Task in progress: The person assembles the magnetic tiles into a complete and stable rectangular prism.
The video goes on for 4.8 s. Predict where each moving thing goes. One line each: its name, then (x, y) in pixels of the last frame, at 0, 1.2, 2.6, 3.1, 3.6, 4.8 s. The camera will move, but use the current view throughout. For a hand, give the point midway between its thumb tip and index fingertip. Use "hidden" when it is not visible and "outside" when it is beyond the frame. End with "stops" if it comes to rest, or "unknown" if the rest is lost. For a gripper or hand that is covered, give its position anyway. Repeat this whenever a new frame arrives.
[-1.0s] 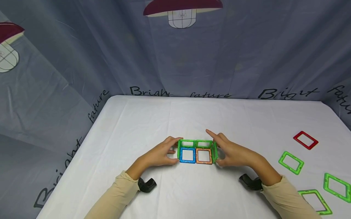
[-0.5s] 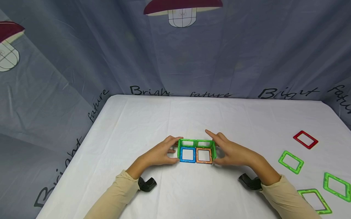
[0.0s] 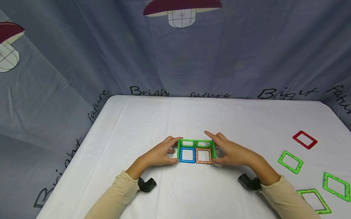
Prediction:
green square magnetic tile: (290, 162) hidden hidden hidden (289, 164) (195, 155)
right hand: (213, 148) (255, 145) unknown

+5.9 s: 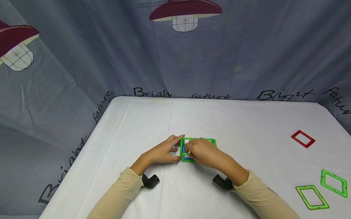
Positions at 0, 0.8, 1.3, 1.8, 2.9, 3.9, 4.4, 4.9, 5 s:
green square magnetic tile: (312, 197) (312, 197) (312, 197) (312, 197) (312, 197) hidden hidden (296, 180) (291, 178)
left hand: (187, 147) (187, 148) (188, 148) (188, 148) (189, 148) (190, 157) (190, 157) (191, 150) (191, 150)
right hand: (193, 156) (193, 157) (193, 156) (197, 152) (237, 150) unknown

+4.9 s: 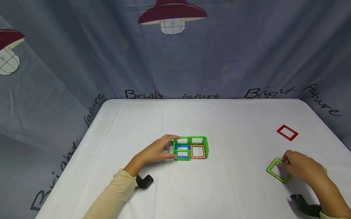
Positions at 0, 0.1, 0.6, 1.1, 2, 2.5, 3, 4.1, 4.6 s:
green square magnetic tile: (280, 170) (275, 168) (257, 157) (241, 151) (227, 149) (221, 154) (215, 155) (197, 158) (198, 156)
right hand: (288, 165) (284, 161) (265, 153) (248, 147) (234, 147) (227, 150) (220, 151) (202, 154) (203, 152)

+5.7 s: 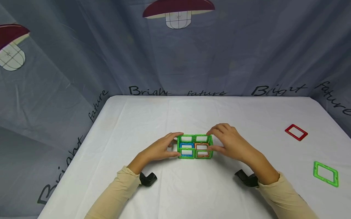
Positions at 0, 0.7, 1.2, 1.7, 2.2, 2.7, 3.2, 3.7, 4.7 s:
red square magnetic tile: (296, 132) (296, 132) (296, 132) (288, 130) (281, 128) (249, 123) (224, 125) (200, 128) (186, 140)
right hand: (214, 142) (284, 118) (307, 134) unknown

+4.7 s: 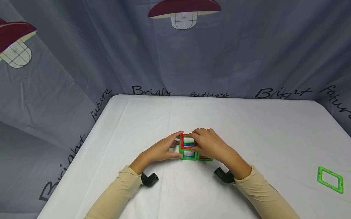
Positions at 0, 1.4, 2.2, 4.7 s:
green square magnetic tile: (330, 180) (330, 180) (330, 180) (301, 163)
right hand: (194, 144) (197, 143) (240, 146) (301, 163)

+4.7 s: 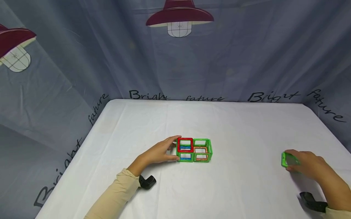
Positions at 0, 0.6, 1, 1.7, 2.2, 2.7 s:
green square magnetic tile: (291, 160) (244, 142) (226, 136) (207, 140) (202, 143) (201, 144)
right hand: (292, 162) (244, 143) (228, 138) (208, 143) (203, 145) (202, 146)

